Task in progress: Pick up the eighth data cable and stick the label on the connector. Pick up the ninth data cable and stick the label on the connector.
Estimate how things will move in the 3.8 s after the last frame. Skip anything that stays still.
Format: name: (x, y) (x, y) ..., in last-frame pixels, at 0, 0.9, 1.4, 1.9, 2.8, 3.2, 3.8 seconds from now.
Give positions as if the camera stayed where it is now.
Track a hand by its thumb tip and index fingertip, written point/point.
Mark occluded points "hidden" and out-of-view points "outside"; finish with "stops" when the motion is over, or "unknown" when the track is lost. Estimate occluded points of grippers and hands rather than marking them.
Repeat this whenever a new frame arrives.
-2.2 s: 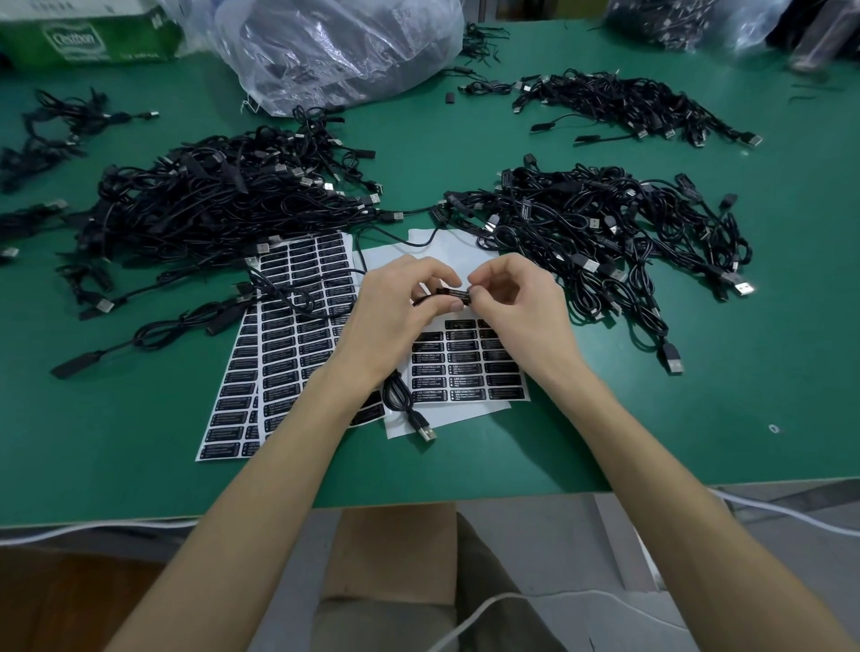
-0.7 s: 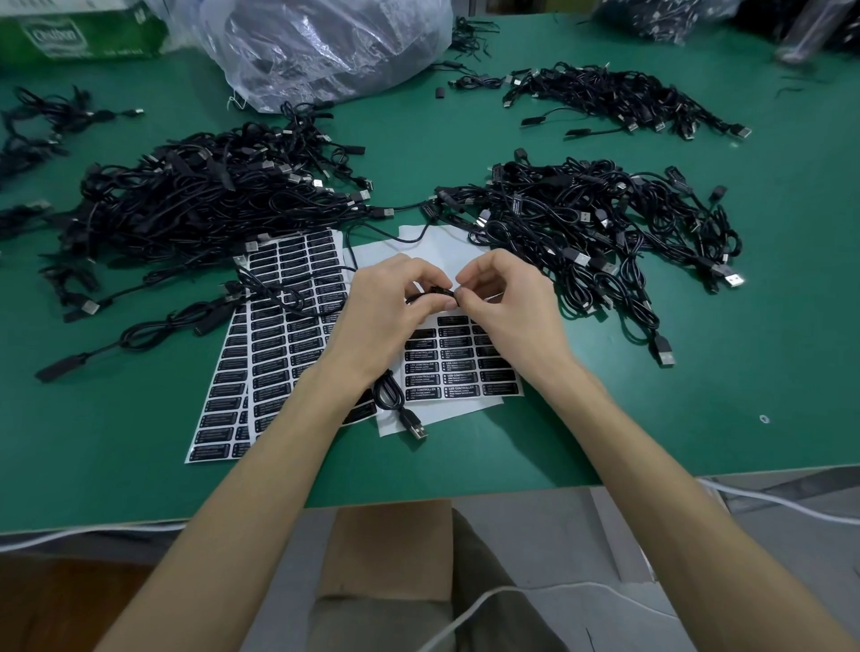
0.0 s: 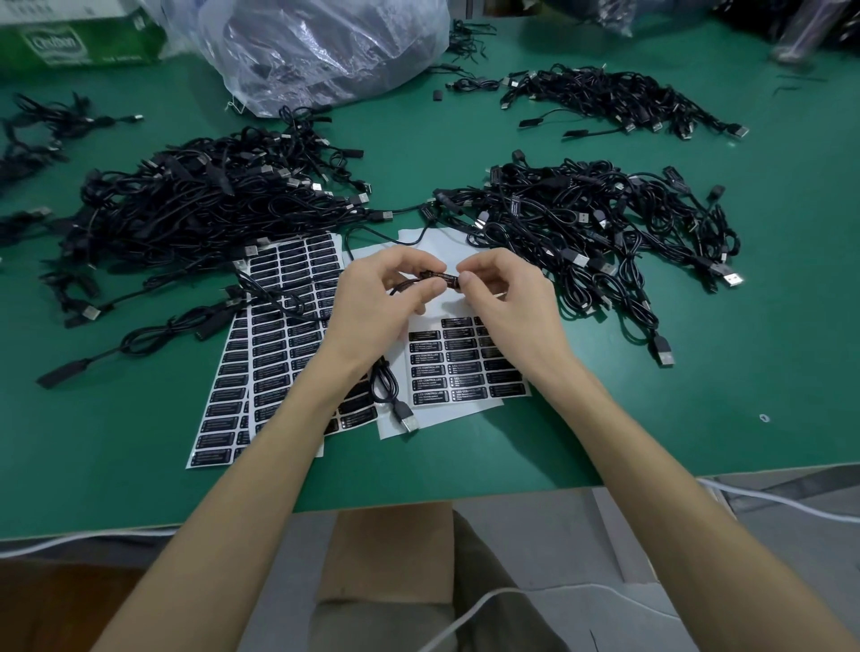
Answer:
black bundled USB data cable: (383, 378) (380, 376) (381, 374) (403, 335) (518, 250) (523, 239) hidden
black bundled USB data cable: (279, 298) (279, 298) (279, 298) (279, 298) (279, 298) (279, 301) (368, 296)
left hand: (442, 284)/(440, 270) (442, 283)/(441, 276) (447, 277)/(442, 280) (410, 239)/(421, 259) (341, 310)/(333, 246) (343, 303)/(369, 246) (323, 319)/(331, 242)
right hand: (466, 273)/(462, 270) (461, 281)/(452, 270) (479, 260)/(472, 272) (460, 260)/(455, 261) (496, 280)/(547, 219) (508, 266)/(531, 230) (478, 278)/(471, 245)

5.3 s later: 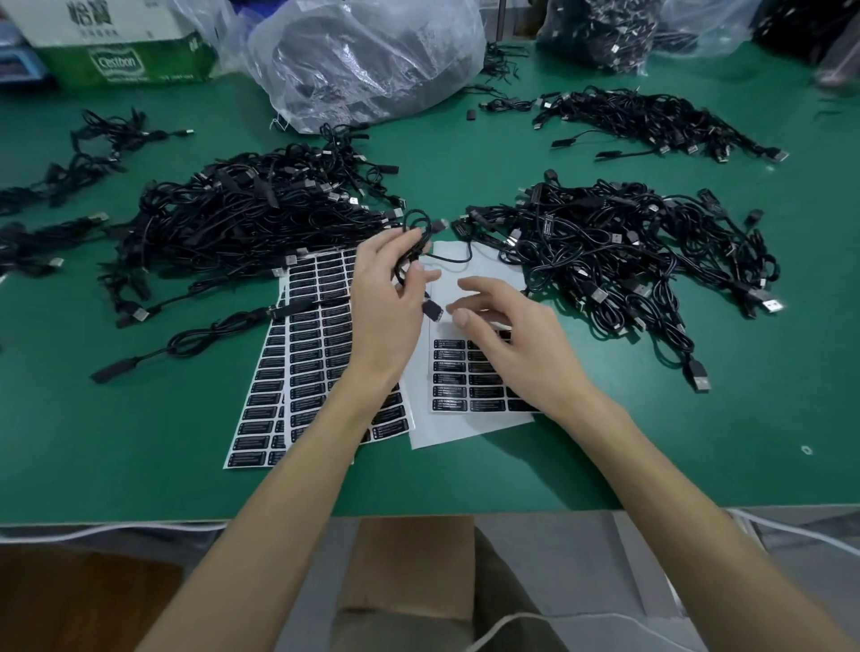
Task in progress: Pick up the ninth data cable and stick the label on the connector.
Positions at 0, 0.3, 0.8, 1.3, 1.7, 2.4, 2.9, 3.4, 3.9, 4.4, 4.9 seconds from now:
black bundled USB data cable: (407, 253) (408, 253) (407, 260) (438, 303) (377, 273) (373, 273) (373, 274) (373, 276) (373, 276) (381, 284) (379, 287)
small black sticker label: hidden hidden hidden hidden hidden hidden (476, 325) (478, 324) (483, 310) (489, 295) (498, 294)
left hand: (417, 258)/(419, 230) (420, 260)/(410, 227) (417, 267)/(418, 237) (475, 281)/(474, 287) (428, 277)/(445, 284) (425, 274)/(441, 280) (427, 273)/(443, 280) (429, 275)/(444, 284) (438, 282)/(448, 288) (461, 292)/(467, 288) (467, 300)/(471, 289)
right hand: (460, 310)/(458, 284) (453, 327)/(450, 292) (484, 296)/(469, 291) (487, 302)/(484, 292) (455, 334)/(464, 315) (454, 334)/(455, 308) (455, 333)/(459, 318) (462, 327)/(465, 314) (480, 306)/(482, 306) (497, 289)/(501, 286) (509, 289)/(509, 285)

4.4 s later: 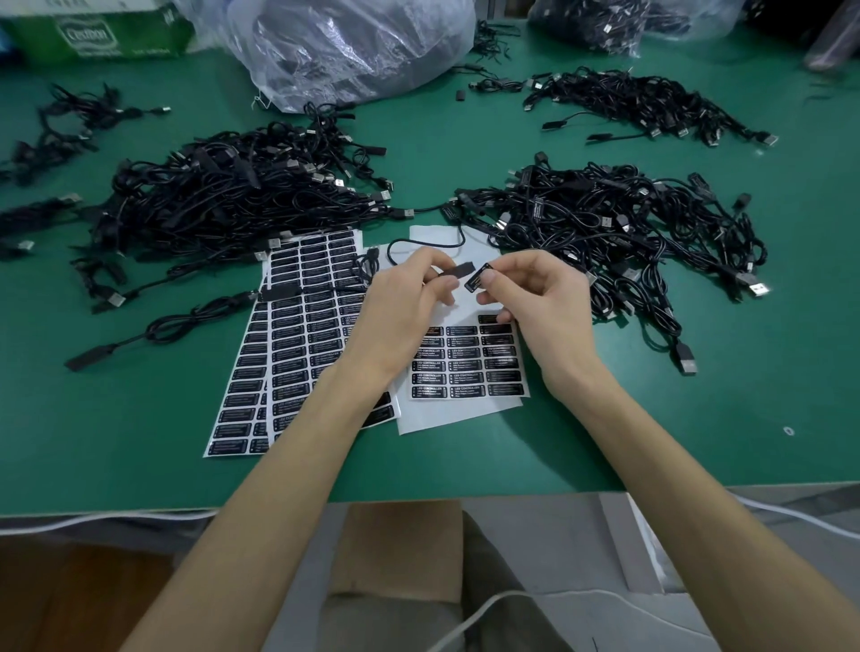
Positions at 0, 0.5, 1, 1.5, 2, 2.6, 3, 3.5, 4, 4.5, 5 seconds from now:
small black sticker label: (477, 278) (487, 277) (462, 281) (465, 290) (465, 295) (464, 298) stops
left hand: (449, 276)/(455, 272) (455, 284)/(459, 272) (455, 289)/(466, 269) (455, 304)/(459, 289) (463, 308)/(463, 288) (471, 312)/(464, 291) (469, 311)/(462, 291) (468, 311)/(463, 293) (465, 308)/(462, 290) (465, 311)/(464, 293) (469, 313)/(465, 299)
right hand: (485, 273)/(490, 270) (498, 272)/(498, 268) (484, 282)/(485, 265) (484, 284)/(491, 270) (483, 286)/(487, 276) (482, 289)/(485, 280) stops

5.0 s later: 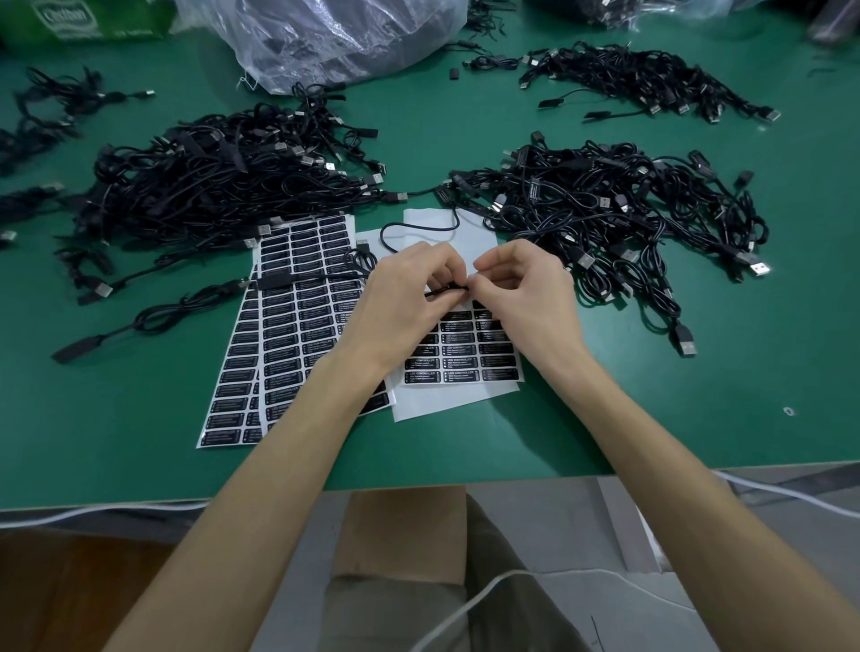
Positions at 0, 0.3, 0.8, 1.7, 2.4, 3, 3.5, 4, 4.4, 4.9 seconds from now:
small black sticker label: (457, 286) (457, 286) (457, 284) (459, 277) (466, 270) (470, 273) (467, 270) stops
left hand: (465, 298)/(460, 284) (465, 297)/(460, 284) (464, 294)/(457, 281) (448, 277)/(452, 271) (449, 272)/(450, 267) (463, 278)/(457, 270) (457, 269)/(455, 268) (461, 293)/(457, 267) (461, 292)/(454, 270) (464, 292)/(451, 275)
right hand: (473, 277)/(479, 266) (475, 277)/(480, 267) (477, 274)/(477, 264) (474, 273)/(475, 259) (491, 270)/(489, 250) (493, 274)/(478, 265) (482, 246)/(473, 274) (479, 265)/(476, 275) stops

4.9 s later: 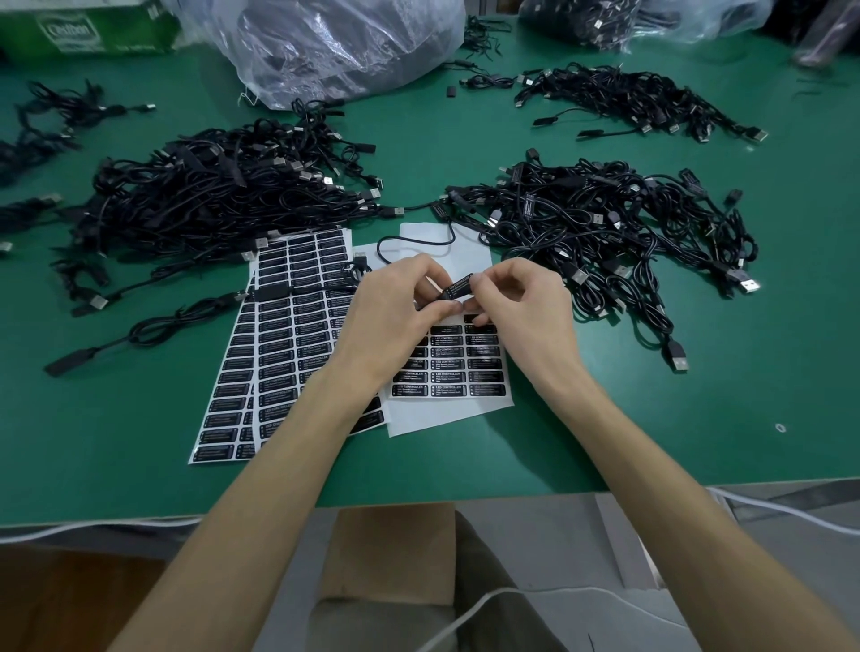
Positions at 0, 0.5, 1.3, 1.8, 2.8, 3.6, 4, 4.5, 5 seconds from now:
left hand: (459, 306)/(447, 290) (460, 306)/(446, 290) (461, 303)/(437, 288) (460, 304)/(437, 287) (461, 306)/(443, 294) (463, 307)/(450, 295) (463, 305)/(449, 295) (461, 305)/(447, 284) (469, 295)/(468, 287)
right hand: (478, 276)/(475, 288) (477, 275)/(473, 285) (475, 275)/(473, 286) (475, 275)/(472, 286) (473, 276)/(472, 287) (474, 279)/(472, 287) (487, 273)/(487, 280) (484, 271)/(480, 269) (478, 285)/(476, 284)

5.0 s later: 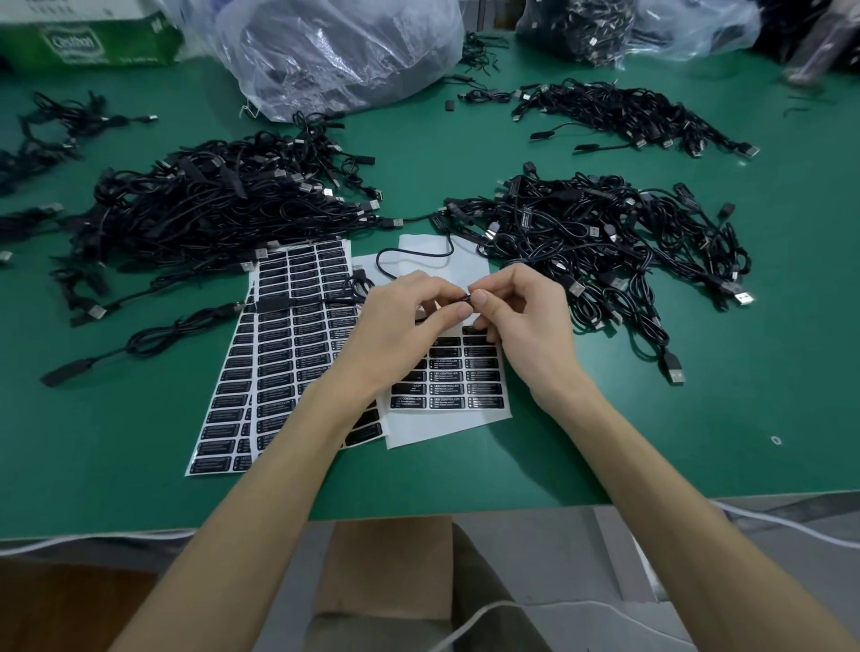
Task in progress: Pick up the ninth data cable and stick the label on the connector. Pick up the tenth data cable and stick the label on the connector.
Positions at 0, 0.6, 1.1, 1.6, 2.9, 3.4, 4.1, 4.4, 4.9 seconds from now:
black bundled USB data cable: (357, 286) (358, 286) (358, 283) (357, 282) (473, 250) (479, 243) stops
black bundled USB data cable: (159, 337) (159, 337) (159, 337) (159, 337) (159, 337) (159, 337) (134, 348) (319, 255) (407, 268)
left hand: (468, 307)/(466, 299) (451, 301)/(462, 296) (443, 299)/(464, 293) (449, 300)/(452, 296) (393, 282)/(395, 281) (371, 270)/(406, 236) (215, 301)/(192, 289) (330, 202)/(335, 220) (383, 244)/(395, 245)
right hand: (476, 297)/(475, 296) (479, 293)/(476, 293) (477, 289)/(475, 290) (470, 290)/(470, 290) (527, 247)/(516, 229) (457, 281)/(441, 273) (452, 302)/(435, 292) (445, 303)/(429, 294) (434, 311)/(424, 298)

